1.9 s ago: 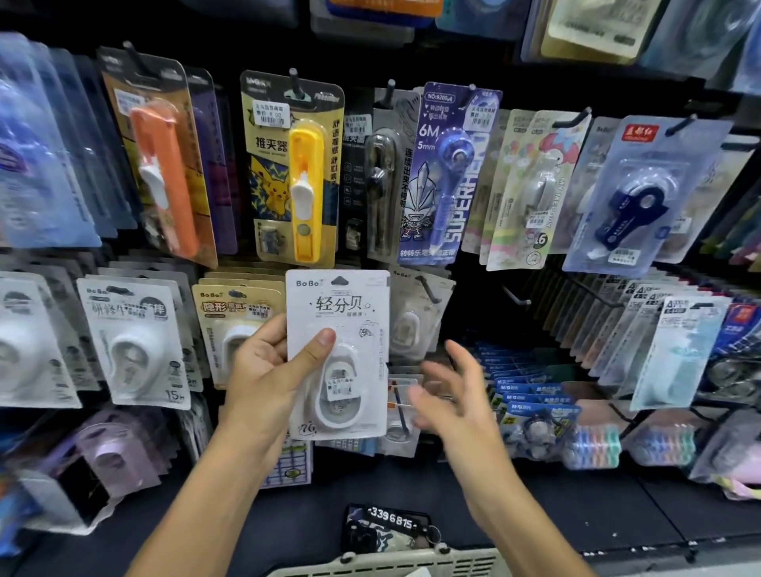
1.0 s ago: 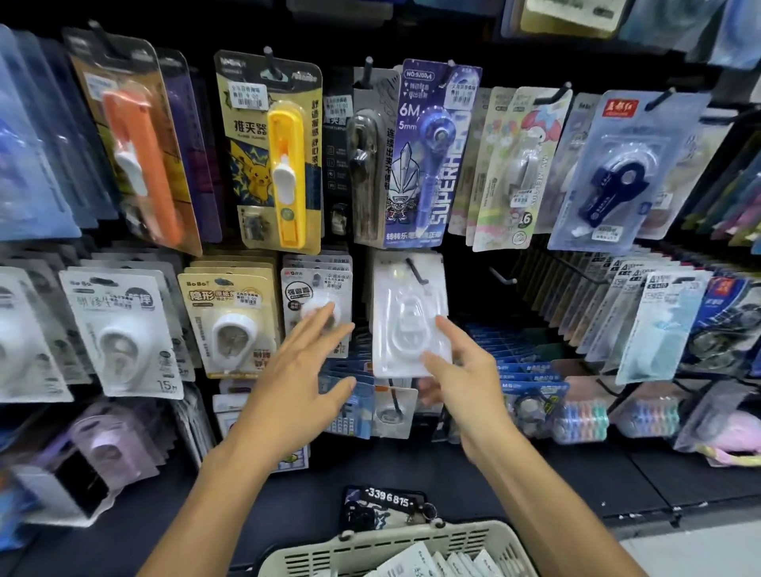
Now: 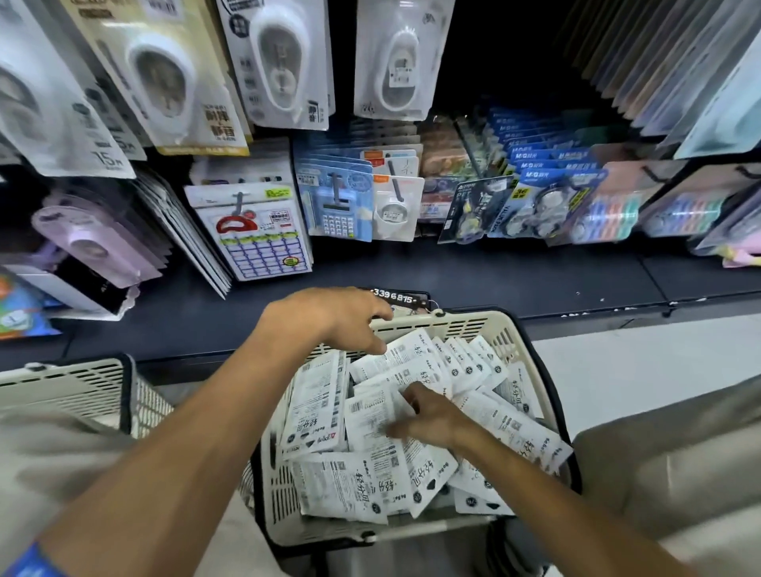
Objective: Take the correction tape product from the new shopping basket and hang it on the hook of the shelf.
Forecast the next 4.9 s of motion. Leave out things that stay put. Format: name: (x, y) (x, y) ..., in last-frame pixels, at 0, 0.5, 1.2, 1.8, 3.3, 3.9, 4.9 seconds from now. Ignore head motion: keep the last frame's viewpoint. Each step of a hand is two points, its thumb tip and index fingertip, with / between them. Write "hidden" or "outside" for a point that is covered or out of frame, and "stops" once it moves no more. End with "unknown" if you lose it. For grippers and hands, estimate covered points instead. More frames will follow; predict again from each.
white correction tape pack: hidden hidden hidden (397, 403) (460, 237) (474, 63) outside
white correction tape pack: hidden hidden hidden hidden (316, 174) (257, 54) (309, 86)
left hand: (386, 346)/(393, 313) (355, 412)/(406, 333) (396, 343)/(367, 290) (434, 354)/(424, 340) (349, 182)/(308, 96) (297, 46)/outside (330, 31)/(296, 4)
right hand: (381, 428)/(397, 396) (423, 370)/(416, 346) (453, 485)/(430, 434) (412, 340)/(426, 331) (493, 259)/(474, 264) (524, 89)/(492, 107) (338, 103)/(364, 91)

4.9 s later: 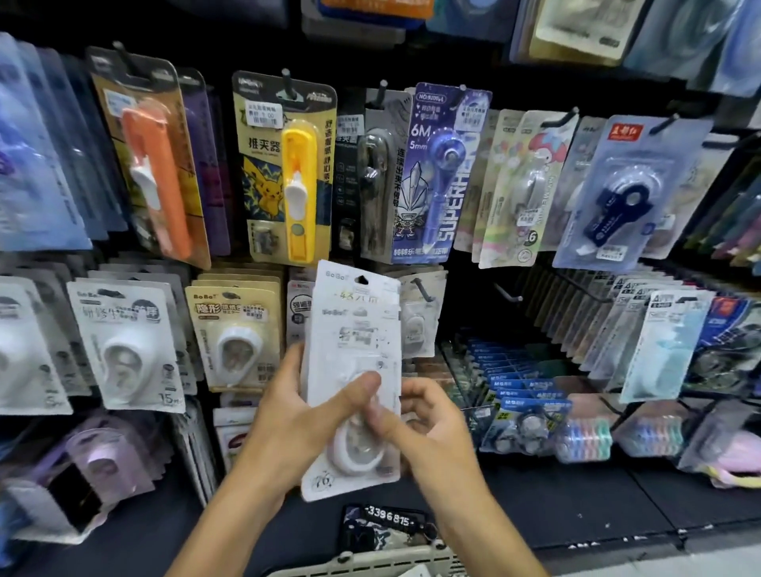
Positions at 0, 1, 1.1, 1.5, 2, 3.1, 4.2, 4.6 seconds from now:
white correction tape pack: (353, 399) (420, 329) (436, 313) hidden hidden hidden hidden hidden
white correction tape pack: hidden (344, 346) (371, 350) (431, 348) (446, 371) hidden hidden hidden
white correction tape pack: hidden hidden hidden (353, 381) (325, 357) (413, 346) (399, 291) (399, 291)
left hand: (373, 379)/(347, 340) (361, 366)/(331, 333) (381, 378)/(347, 339) (384, 381)/(370, 343) (340, 359)/(330, 328) (354, 377)/(339, 311) (381, 569)/(383, 522) outside
right hand: (371, 407)/(384, 383) (386, 357)/(405, 310) (380, 372)/(406, 319) (450, 360)/(458, 346) (458, 369)/(458, 353) (419, 363)/(425, 324) outside outside

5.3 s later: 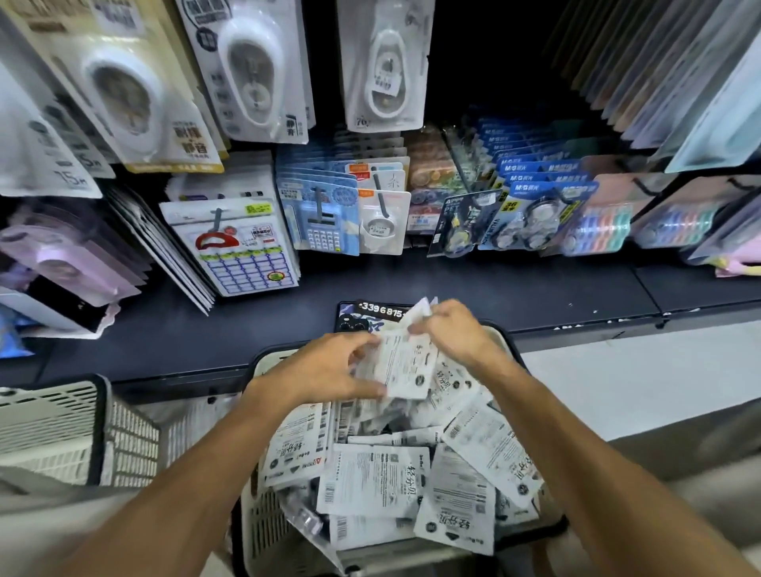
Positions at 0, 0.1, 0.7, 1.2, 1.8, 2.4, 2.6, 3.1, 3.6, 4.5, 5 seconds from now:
white correction tape pack: (402, 357) (413, 337) (375, 298) (429, 114) (385, 33) hidden hidden hidden hidden hidden hidden
white correction tape pack: hidden hidden (330, 255) (229, 32) outside outside outside outside outside hidden hidden
white correction tape pack: hidden hidden (310, 249) (234, 125) (148, 45) (293, 121) (300, 118) (298, 114) (419, 128) (400, 82) (388, 64)
left hand: (384, 398)/(381, 339) (409, 414)/(403, 317) (389, 296)/(340, 245) (321, 181)/(281, 100) (273, 85)/outside (310, 63)/(306, 5) (256, 59)/(250, 14) (253, 63)/(244, 24) (289, 105)/outside (292, 123)/outside (293, 130)/outside
right hand: (411, 330)/(422, 339) (432, 316)/(431, 323) (402, 273)/(403, 251) (427, 118)/(448, 90) (410, 86)/(416, 44) (404, 81)/(431, 25) (444, 108)/(451, 71) (382, 92)/(411, 21) (426, 93)/(455, 22) (359, 89)/outside outside

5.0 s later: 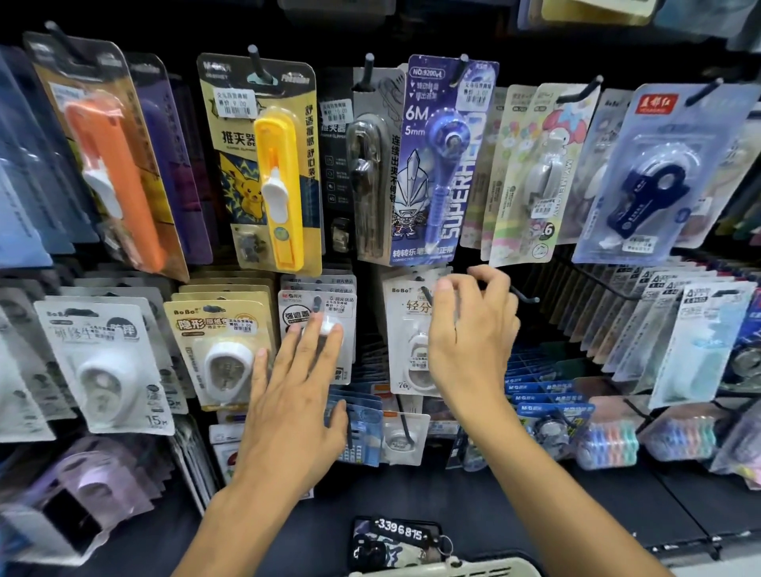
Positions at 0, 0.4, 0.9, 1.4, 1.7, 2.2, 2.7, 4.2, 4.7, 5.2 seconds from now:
white correction tape pack: (414, 333) (403, 334) (409, 329) (408, 335) (408, 310) (408, 310) (408, 310) (408, 310) hidden hidden
white correction tape pack: hidden hidden hidden hidden hidden outside outside (457, 388) (434, 345) (434, 345)
white correction tape pack: hidden hidden hidden hidden hidden hidden hidden (315, 422) (336, 427) (364, 413)
white correction tape pack: hidden hidden hidden hidden hidden hidden hidden (383, 433) (403, 417) (350, 508)
left hand: (345, 389)/(327, 314) (346, 387)/(327, 310) (345, 387)/(327, 309) (347, 395)/(335, 316) (388, 538)/(390, 486) outside outside (361, 456)/(331, 369) (372, 451)/(356, 388) (381, 426)/(354, 375)
right hand: (439, 281)/(434, 299) (421, 279)/(429, 313) (424, 268)/(429, 308) (417, 287)/(428, 319) outside outside outside (467, 402)/(475, 371) (389, 450)/(415, 380) (395, 425)/(394, 414)

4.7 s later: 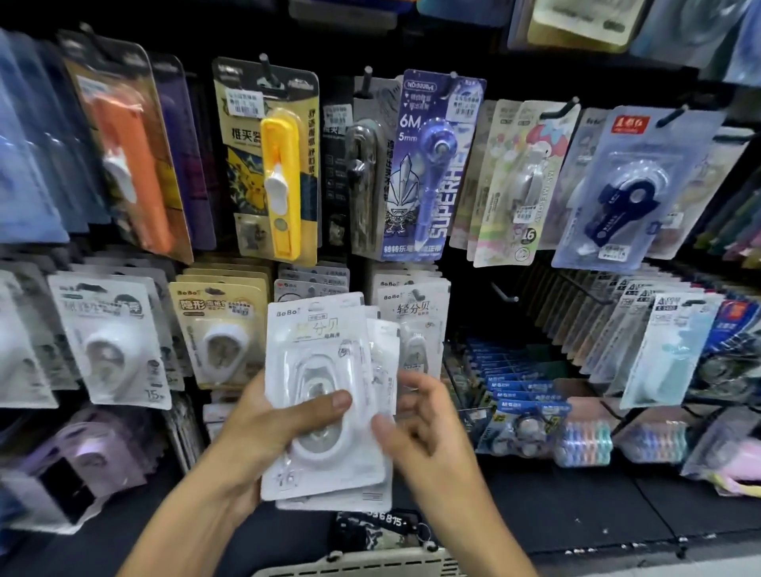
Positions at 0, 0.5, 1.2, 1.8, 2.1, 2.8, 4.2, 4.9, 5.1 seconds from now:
white correction tape pack: (321, 402) (347, 392) (406, 362) (426, 368) (402, 337) (426, 324) hidden hidden hidden
white correction tape pack: (383, 399) (331, 479) (336, 426) (317, 394) (320, 400) (363, 386) (400, 326) stops
white correction tape pack: hidden hidden hidden hidden hidden (307, 397) (527, 371) (523, 394) (523, 368)
left hand: (352, 423)/(342, 370) (362, 403)/(341, 360) (347, 451)/(335, 355) (320, 416)/(307, 332) (330, 422)/(314, 339) (366, 408)/(342, 347) (467, 344)/(453, 287) (435, 366)/(447, 299) (436, 361)/(451, 299)
right hand: (367, 424)/(397, 365) (375, 402)/(375, 394) (435, 384)/(425, 402) (448, 382)/(455, 375) (416, 359)/(423, 363) (381, 402)/(405, 360) (529, 378)/(543, 348) (533, 392)/(538, 361) (529, 368)/(535, 341)

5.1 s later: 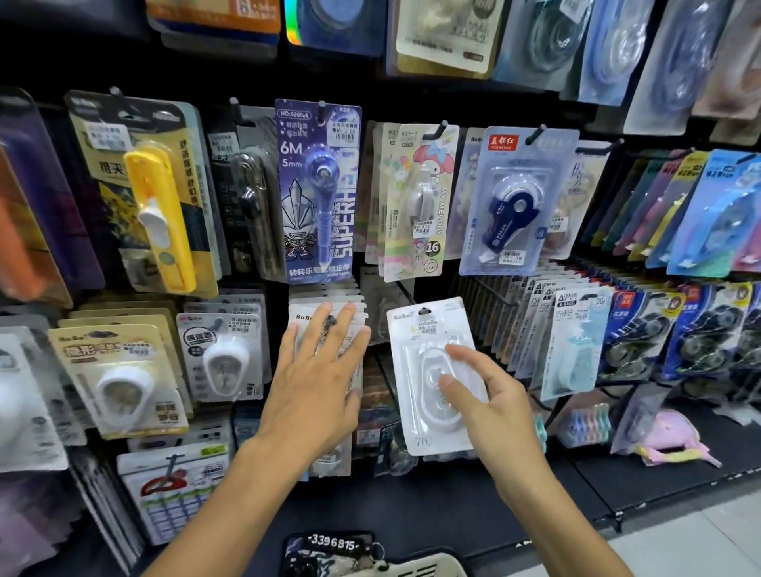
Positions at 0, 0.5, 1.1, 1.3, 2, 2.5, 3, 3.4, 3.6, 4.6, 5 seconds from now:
white correction tape pack: (438, 376) (391, 308) (391, 308) (391, 308) (391, 308) (391, 308) (391, 308) (391, 308) (391, 308) hidden hidden
pink correction tape pack: hidden hidden hidden outside outside (378, 553) outside (495, 420) (523, 358) (459, 325) (459, 325)
purple correction tape pack: hidden hidden hidden hidden hidden outside outside (373, 513) (381, 445) (508, 372) (528, 370)
pink correction tape pack: hidden hidden hidden hidden hidden hidden hidden hidden (456, 364) (367, 393) (368, 394)
left hand: (357, 379)/(367, 315) (348, 462)/(354, 409) outside outside outside outside/(351, 509) (365, 573)/(354, 557) (366, 546)/(371, 503) (364, 479)/(376, 422) (398, 425)/(377, 380) (391, 427)/(374, 378)
right hand: (441, 375)/(442, 349) (405, 463)/(391, 438) outside outside outside (381, 500)/(371, 496) (394, 560)/outside (501, 448)/(508, 380) (532, 366)/(546, 335) (525, 393)/(528, 382) (557, 384)/(558, 374)

